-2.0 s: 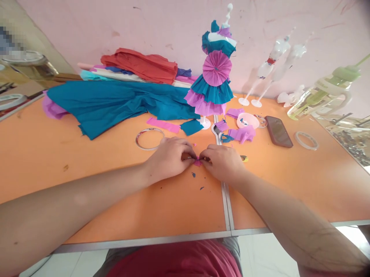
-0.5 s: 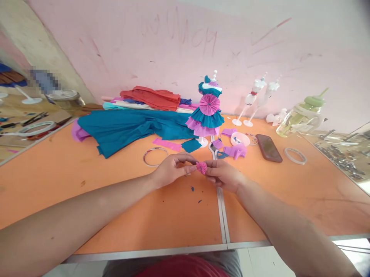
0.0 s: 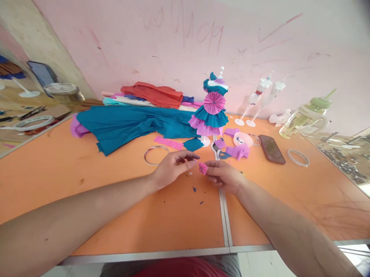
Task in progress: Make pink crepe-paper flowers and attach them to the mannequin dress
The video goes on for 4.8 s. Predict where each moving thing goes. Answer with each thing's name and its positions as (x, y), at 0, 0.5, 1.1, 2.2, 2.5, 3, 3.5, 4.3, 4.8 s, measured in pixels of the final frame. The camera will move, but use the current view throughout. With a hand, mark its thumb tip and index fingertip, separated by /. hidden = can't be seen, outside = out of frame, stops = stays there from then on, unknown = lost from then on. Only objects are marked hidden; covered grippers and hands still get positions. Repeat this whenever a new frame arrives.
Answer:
left hand: (196, 161)/(198, 161) (200, 164)/(199, 168) (198, 162)/(198, 165) (201, 168)/(198, 168) (200, 167)/(198, 168) (200, 167)/(197, 168) (198, 163)/(196, 165) (197, 163)/(197, 163) (199, 163)/(197, 167)
right hand: (202, 168)/(202, 170) (205, 167)/(203, 165) (205, 166)/(203, 160) (203, 168)/(200, 169) (202, 169)/(200, 158) (201, 166)/(200, 162) (201, 164)/(203, 165) (202, 162)/(203, 164) (202, 163)/(202, 161)

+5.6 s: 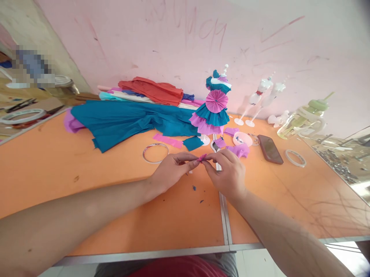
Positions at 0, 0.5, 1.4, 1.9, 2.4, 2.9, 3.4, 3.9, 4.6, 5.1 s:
small pink crepe-paper flower: (202, 158) (201, 160) (200, 161) (201, 162) (198, 171) (198, 175) (198, 176) (199, 176) (200, 165) (198, 163)
left hand: (201, 161)/(202, 162) (202, 162)/(200, 164) (201, 160)/(199, 164) (202, 160)/(200, 163) (198, 169)/(197, 170) (200, 174)/(196, 173) (195, 172)/(196, 174) (197, 173)/(196, 174) (198, 162)/(195, 163) (201, 165)/(198, 164)
right hand: (206, 160)/(205, 159) (206, 161)/(204, 160) (203, 163)/(202, 160) (202, 163)/(202, 166) (203, 170)/(199, 171) (205, 171)/(202, 173) (208, 173)/(202, 174) (205, 173)/(204, 173) (206, 165)/(205, 166) (205, 167)/(204, 159)

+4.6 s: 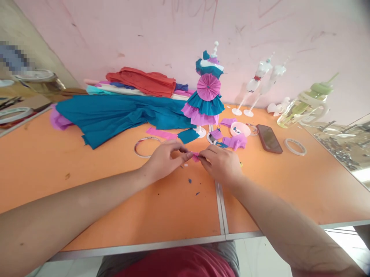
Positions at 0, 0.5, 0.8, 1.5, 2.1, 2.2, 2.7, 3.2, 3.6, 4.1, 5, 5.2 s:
small pink crepe-paper flower: (195, 157) (192, 155) (192, 156) (193, 164) (195, 167) (195, 169) (195, 167) (195, 171) (194, 171) (193, 171) (196, 161) (193, 163)
left hand: (192, 154)/(190, 155) (195, 157)/(193, 156) (194, 158)/(194, 144) (190, 161)/(190, 163) (192, 163)/(193, 165) (193, 165)/(194, 167) (193, 168)/(193, 169) (193, 168)/(192, 169) (192, 170)/(193, 171) (192, 170)/(192, 170) (195, 161)/(196, 156) (193, 162)/(193, 163)
right hand: (201, 157)/(201, 158) (199, 159)/(197, 151) (201, 156)/(198, 157) (203, 164)/(198, 168) (199, 167)/(197, 168) (199, 168)/(197, 169) (201, 165)/(200, 167) (203, 168)/(200, 172) (201, 167)/(197, 171) (197, 169)/(197, 171) (200, 160)/(199, 162) (198, 161)/(197, 162)

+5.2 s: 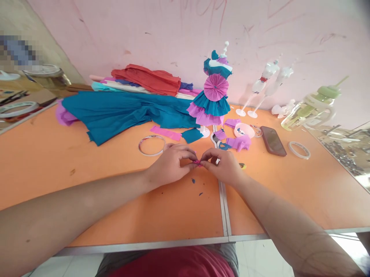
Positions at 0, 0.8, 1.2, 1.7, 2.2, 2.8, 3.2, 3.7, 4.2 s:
small pink crepe-paper flower: (198, 163) (196, 155) (199, 156) (199, 154) (198, 157) (198, 155) (197, 151) (197, 153) (199, 158)
left hand: (198, 163)/(197, 163) (199, 158)/(197, 158) (197, 154)/(195, 157) (197, 153)/(194, 155) (196, 152)/(197, 149) (199, 154)/(196, 155) (196, 149)/(196, 150) (199, 151)/(196, 152) (200, 156)/(199, 156)
right hand: (202, 162)/(202, 162) (198, 159)/(200, 157) (199, 157)/(201, 158) (200, 154)/(202, 156) (199, 157)/(201, 158) (199, 155)/(201, 157) (201, 154)/(201, 151) (199, 156)/(201, 157) (201, 156)/(203, 158)

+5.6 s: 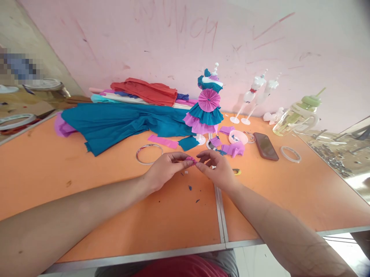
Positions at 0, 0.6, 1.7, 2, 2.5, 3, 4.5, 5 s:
small pink crepe-paper flower: (192, 160) (183, 150) (186, 155) (187, 156) (187, 157) (187, 156) (194, 161) (229, 95)
yellow-handled thread snips: (236, 171) (217, 165) (198, 159) (195, 160) (197, 158) (200, 156) (213, 176) (213, 176)
left hand: (195, 160)/(194, 161) (184, 152)/(184, 149) (185, 153)/(186, 154) (187, 155)/(188, 155) (188, 155)/(189, 156) (186, 153)/(188, 154) (193, 163)/(193, 153) (212, 81)/(202, 68)
right hand: (197, 161)/(198, 159) (215, 166)/(218, 167) (199, 160)/(194, 160) (195, 161)/(192, 160) unknown

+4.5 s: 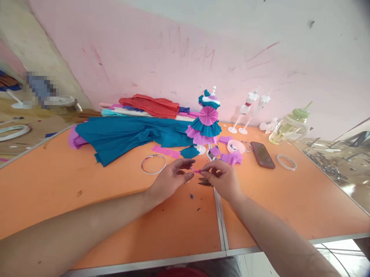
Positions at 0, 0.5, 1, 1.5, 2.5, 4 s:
small pink crepe-paper flower: (196, 172) (225, 115) (218, 124) (217, 123) (217, 123) (218, 126)
left hand: (195, 173)/(195, 163) (211, 103)/(202, 91) (218, 124)/(214, 112) (218, 120)/(214, 119) (217, 119)/(214, 119) (213, 104)/(208, 95)
right hand: (201, 172)/(201, 173) (228, 116)/(228, 118) (219, 125)/(218, 126) (219, 127)/(218, 127) (218, 128)/(217, 125) (224, 131)/(235, 130)

